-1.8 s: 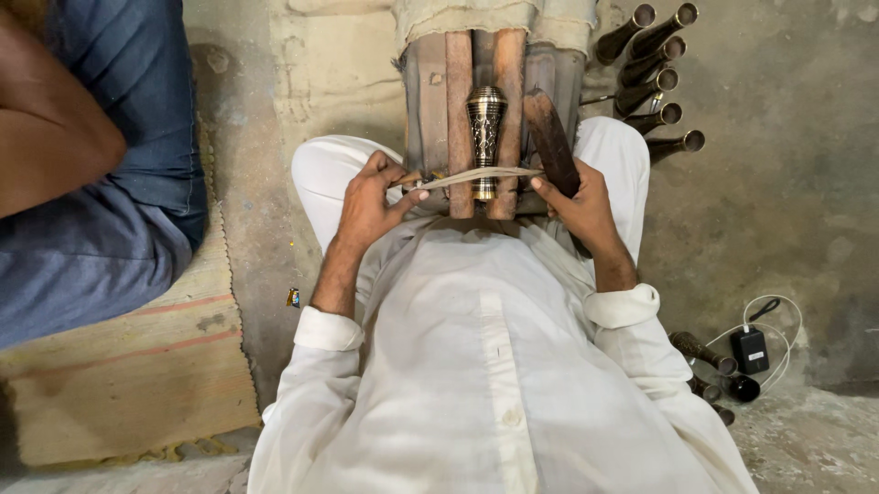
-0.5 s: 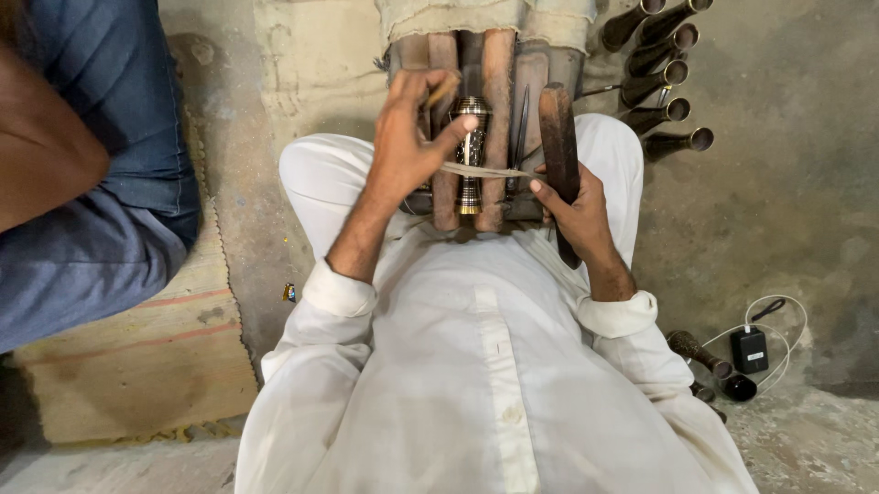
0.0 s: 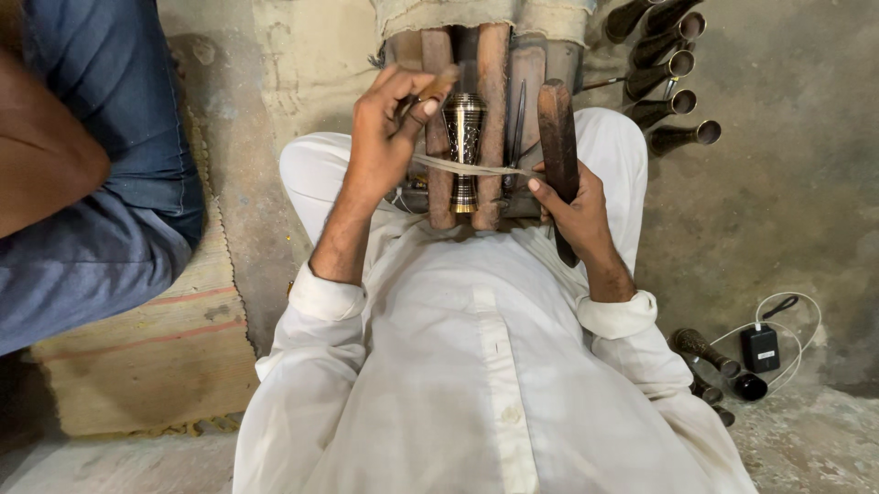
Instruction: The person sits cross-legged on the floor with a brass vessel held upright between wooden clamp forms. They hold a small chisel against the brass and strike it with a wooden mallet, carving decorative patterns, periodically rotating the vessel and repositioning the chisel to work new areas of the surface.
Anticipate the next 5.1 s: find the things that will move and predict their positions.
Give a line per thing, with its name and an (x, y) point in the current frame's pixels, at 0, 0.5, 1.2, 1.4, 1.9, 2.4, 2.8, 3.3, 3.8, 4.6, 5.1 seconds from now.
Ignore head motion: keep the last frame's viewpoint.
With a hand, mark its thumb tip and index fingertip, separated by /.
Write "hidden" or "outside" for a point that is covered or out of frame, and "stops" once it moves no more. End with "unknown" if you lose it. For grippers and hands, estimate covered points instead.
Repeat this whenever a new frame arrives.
dark wooden mallet stick: (560, 165) (558, 164) (568, 164) (581, 157) (595, 136) (648, 89) (583, 134) (545, 117) (553, 92) (606, 160) (603, 162)
small wooden-handled chisel: (434, 91) (455, 86) (454, 91) (472, 86) (494, 93) (499, 98) (424, 115) (454, 129) (432, 104) (424, 113) (478, 109)
beige elastic strap: (478, 169) (480, 170) (489, 169) (489, 169) (489, 169) (489, 169) (489, 169) (485, 150) (482, 119) (485, 153) (503, 152)
left hand: (436, 100)/(439, 82) (481, 120)/(470, 89) (469, 113)/(461, 77) (480, 94)/(480, 65) (496, 120)/(492, 82) (496, 125)/(490, 92) (430, 136)/(432, 115) (466, 147)/(451, 128) (444, 117)/(432, 104) (423, 137)/(436, 106) (493, 156)/(492, 118)
right hand: (530, 181)/(537, 170) (529, 178)/(536, 169) (541, 185)/(544, 169) (559, 183)/(558, 161) (575, 174)/(578, 144) (644, 111)/(644, 58) (569, 173)/(584, 152) (529, 154)/(546, 147) (531, 130)/(548, 125) (581, 159)/(575, 155) (586, 175)/(579, 158)

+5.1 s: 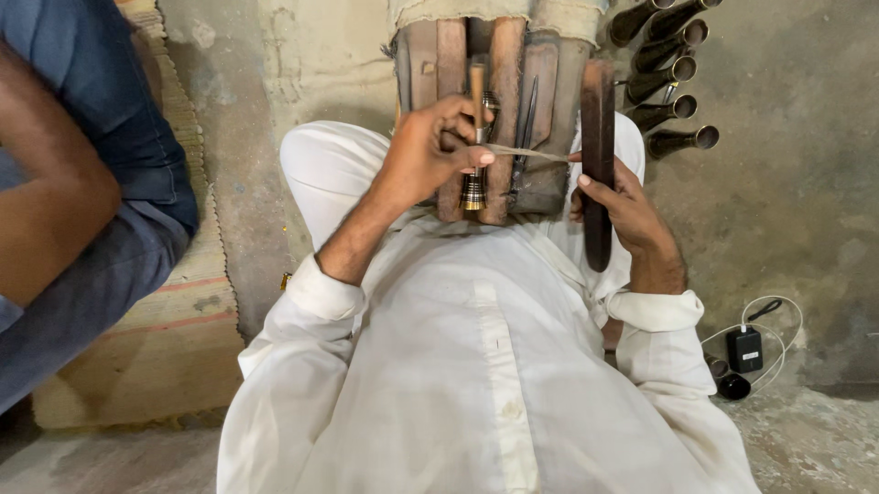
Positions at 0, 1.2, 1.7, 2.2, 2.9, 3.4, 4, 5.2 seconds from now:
dark wooden mallet stick: (597, 165) (579, 173) (528, 73) (568, 72) (569, 60) (614, 82) (628, 93) (660, 71)
small wooden-handled chisel: (478, 107) (451, 133) (409, 114) (399, 127) (481, 102) (513, 102) (517, 105) (505, 106)
left hand: (492, 154)/(492, 116) (445, 158)/(458, 144) (420, 128)/(424, 116) (404, 129)/(408, 116) (484, 136)/(481, 105) (503, 135)/(502, 101) (505, 138)/(506, 103) (501, 139)/(499, 104)
right hand: (581, 177)/(574, 160) (552, 191)/(558, 180) (531, 107)/(534, 50) (569, 94)/(558, 41) (572, 116)/(589, 91) (611, 122)/(626, 81) (638, 129)/(647, 93) (662, 90)/(660, 52)

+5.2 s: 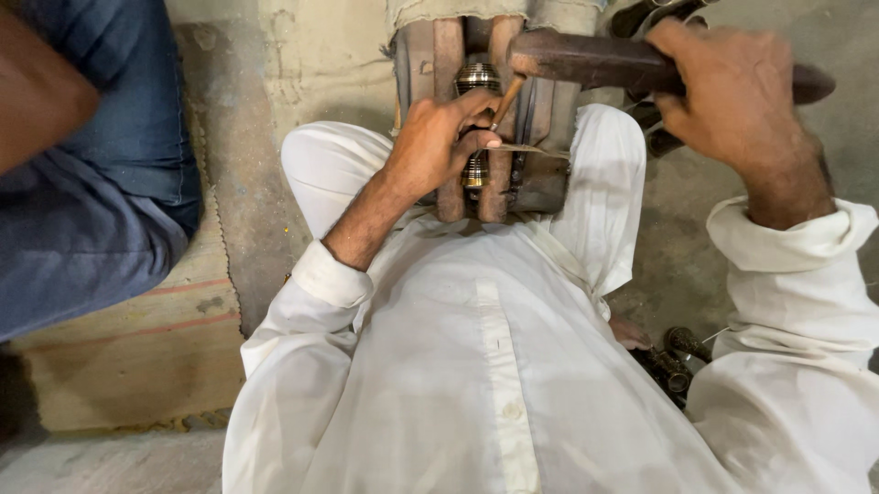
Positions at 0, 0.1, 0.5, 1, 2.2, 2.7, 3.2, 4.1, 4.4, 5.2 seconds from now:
dark wooden mallet stick: (659, 69) (668, 39) (642, 84) (667, 104) outside (616, 13) (608, 4) (501, 43) (577, 59) (656, 40)
small wooden-handled chisel: (504, 106) (503, 106) (506, 106) (497, 107) (482, 105) (486, 106) (489, 107) (454, 99) (503, 103) (499, 108)
left hand: (501, 138)/(499, 104) (497, 140)/(496, 100) (505, 140)/(506, 107) (495, 133)/(495, 100) (491, 132)/(485, 101) (496, 130)/(495, 101) (501, 134)/(498, 107) (469, 131)/(466, 104) (497, 129)/(499, 95) (497, 134)/(499, 103)
right hand: (661, 88)/(659, 50) (657, 96)/(655, 57) (641, 112)/(648, 73) (662, 122)/(649, 86) (651, 17)/outside (668, 41)/outside (672, 42)/outside (490, 96)/(501, 67) (554, 103)/(560, 71) (642, 63)/(641, 15)

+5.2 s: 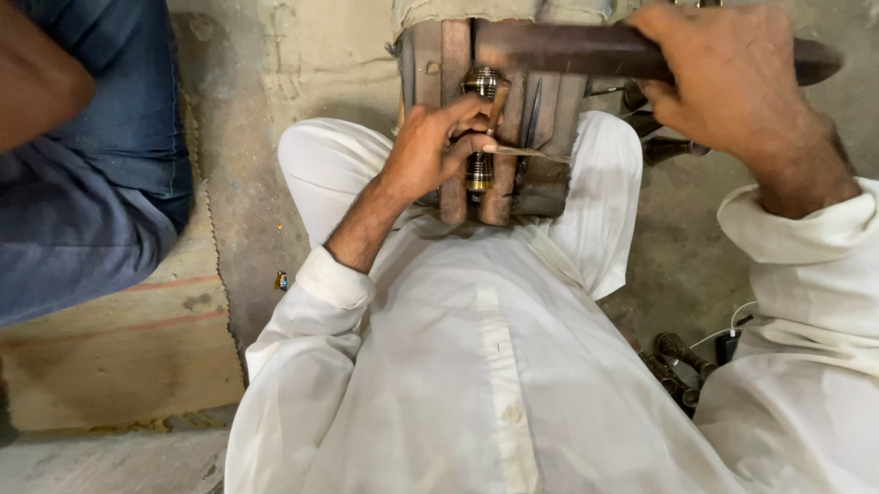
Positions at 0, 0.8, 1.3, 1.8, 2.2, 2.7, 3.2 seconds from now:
dark wooden mallet stick: (652, 52) (623, 23) (603, 26) (584, 29) (490, 85) (515, 53) (607, 67)
small wooden-handled chisel: (496, 113) (467, 109) (464, 110) (459, 110) (410, 118) (464, 108) (501, 108)
left hand: (493, 138)/(496, 108) (480, 134)/(477, 115) (483, 135)/(476, 116) (487, 135)/(476, 122) (433, 138)/(423, 115) (478, 136)/(474, 106) (493, 133)/(500, 99)
right hand: (637, 74)/(638, 27) (636, 51)/(631, 9) unknown

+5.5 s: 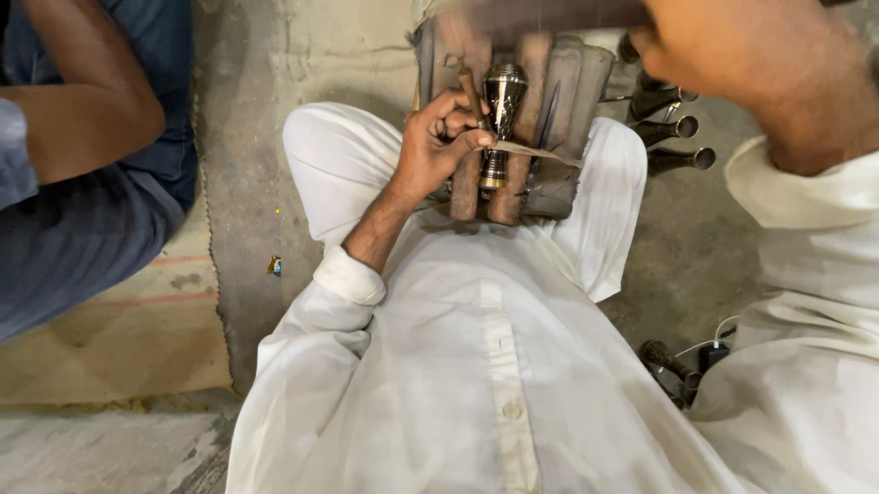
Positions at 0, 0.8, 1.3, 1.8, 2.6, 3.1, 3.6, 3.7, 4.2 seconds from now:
dark wooden mallet stick: hidden (524, 48) (586, 74) (651, 96) (672, 91) (636, 34) (625, 27) (651, 52) (488, 60)
small wooden-handled chisel: (474, 102) (406, 114) (506, 107) (506, 109) (492, 110) (477, 108) (485, 109) (482, 110) (408, 114)
left hand: (491, 130)/(483, 108) (427, 134)/(417, 110) (499, 135)/(502, 99) (497, 142)/(500, 103) (492, 137)/(493, 104) (485, 135)/(480, 106) (493, 136)/(490, 102) (487, 125)/(478, 102) (432, 139)/(421, 114)

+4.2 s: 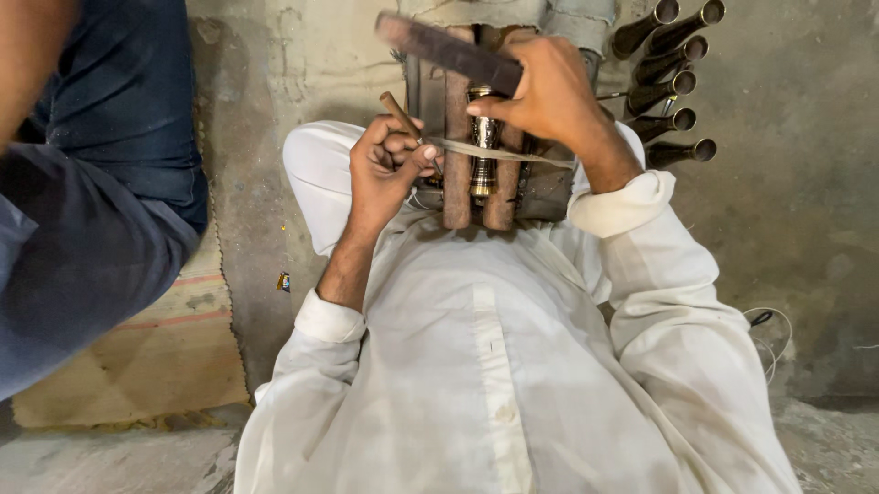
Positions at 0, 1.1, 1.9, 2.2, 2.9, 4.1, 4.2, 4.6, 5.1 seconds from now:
dark wooden mallet stick: (483, 66) (650, 90) (669, 121) (626, 151) (616, 162) hidden hidden hidden hidden
small wooden-handled chisel: (408, 125) (510, 115) (486, 108) (407, 104) (416, 60) hidden hidden (433, 104) (433, 104)
left hand: (433, 147)/(420, 123) (502, 145)/(500, 112) (487, 137)/(483, 106) (428, 136)/(418, 108) (437, 80)/(419, 46) (449, 177)/(453, 167) (445, 173)/(455, 163) (437, 197)/(447, 172) (440, 207)/(448, 188)
right hand: (461, 113)/(496, 69) (639, 106)/(641, 70) (641, 133)/(640, 103) (584, 158)/(597, 148) (580, 150)/(594, 159) (720, 49)/(719, 55) (683, 59)/(687, 57) (669, 108)/(682, 108) (657, 127)/(674, 110)

